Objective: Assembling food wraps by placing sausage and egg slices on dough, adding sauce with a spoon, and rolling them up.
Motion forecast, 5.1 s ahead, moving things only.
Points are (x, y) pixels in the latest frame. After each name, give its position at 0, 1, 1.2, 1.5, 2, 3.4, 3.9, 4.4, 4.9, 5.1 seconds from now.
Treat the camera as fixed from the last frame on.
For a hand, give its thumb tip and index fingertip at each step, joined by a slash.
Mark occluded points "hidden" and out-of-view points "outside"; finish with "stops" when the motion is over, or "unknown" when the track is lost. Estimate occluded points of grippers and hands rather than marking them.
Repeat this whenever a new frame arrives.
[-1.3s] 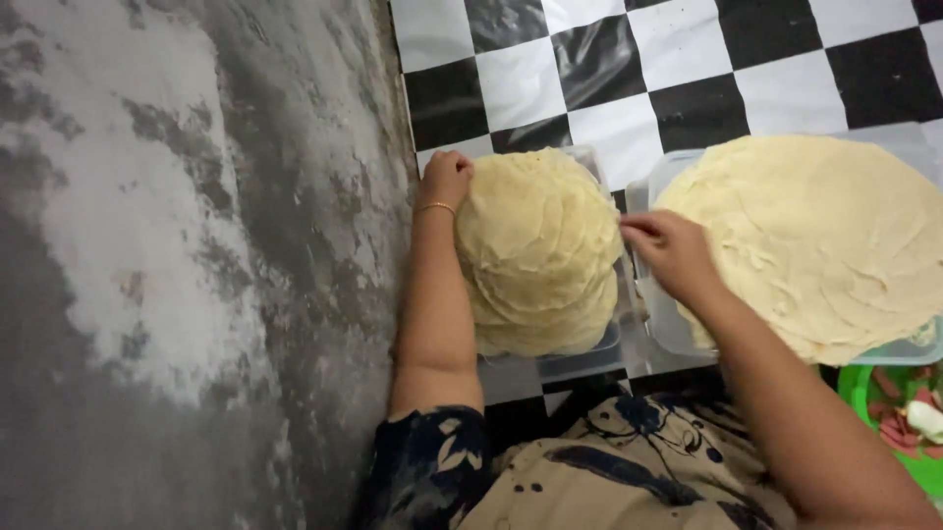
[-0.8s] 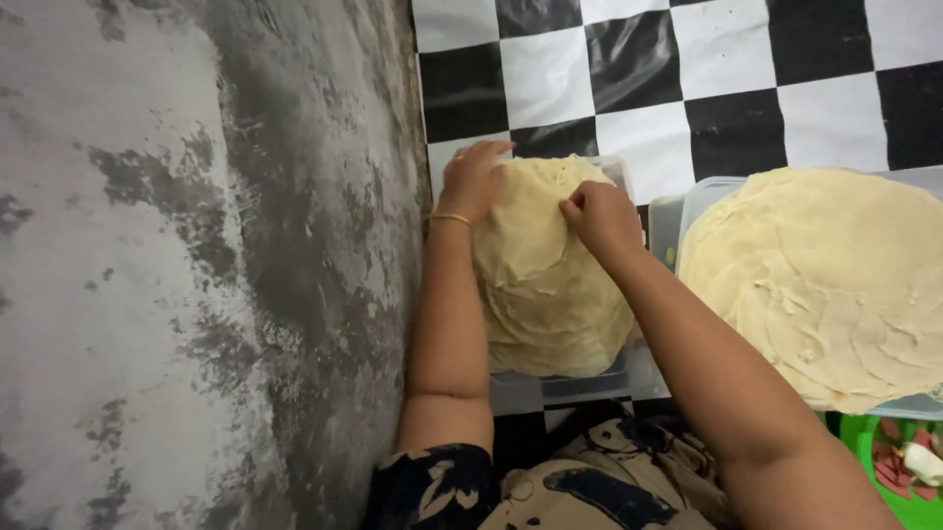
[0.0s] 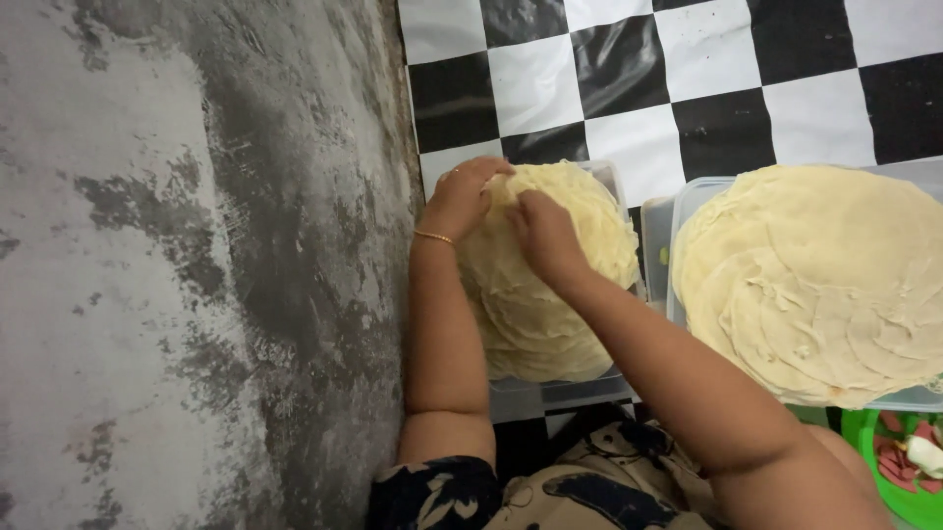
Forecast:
thin round dough wrapper: (501, 224) (870, 352) outside outside (916, 519) hidden hidden hidden hidden hidden
thin round dough wrapper: hidden hidden hidden hidden hidden (517, 213) (517, 213) (517, 213) (482, 216) (486, 231)
left hand: (481, 194)/(512, 179) (938, 374)/(940, 363) outside outside outside (509, 171)/(503, 164) (452, 185)/(446, 170) (473, 198)/(465, 181) (430, 217)/(437, 223) (427, 228)/(434, 238)
right hand: (510, 217)/(520, 215) outside/(937, 392) outside outside outside unknown

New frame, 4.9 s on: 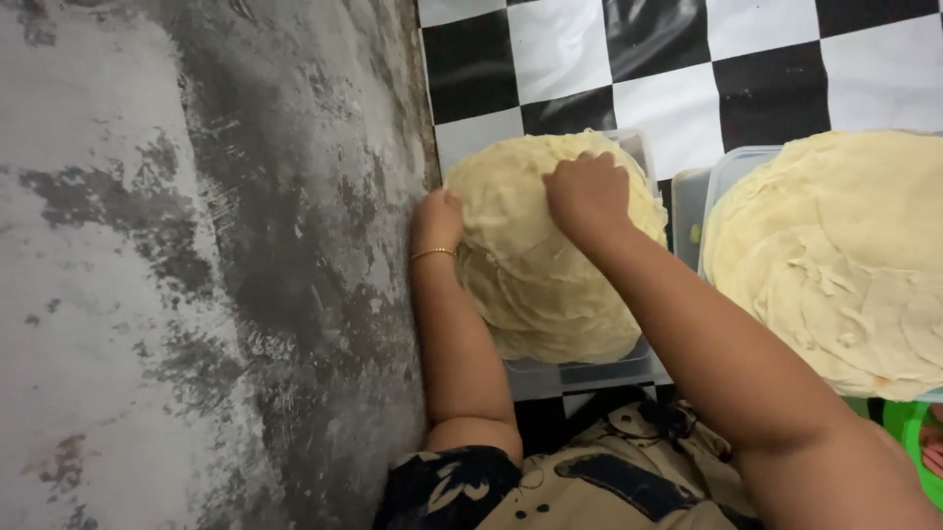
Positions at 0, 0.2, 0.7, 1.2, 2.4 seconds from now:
thin round dough wrapper: (505, 199) (508, 215) (508, 219) (495, 256) outside
left hand: (449, 197)/(456, 204) (446, 208)/(452, 220) (450, 196)/(457, 179) (462, 233)/(473, 221) outside
right hand: (541, 183)/(570, 186) (549, 195)/(567, 199) (534, 185)/(541, 198) (510, 267)/(506, 248) outside

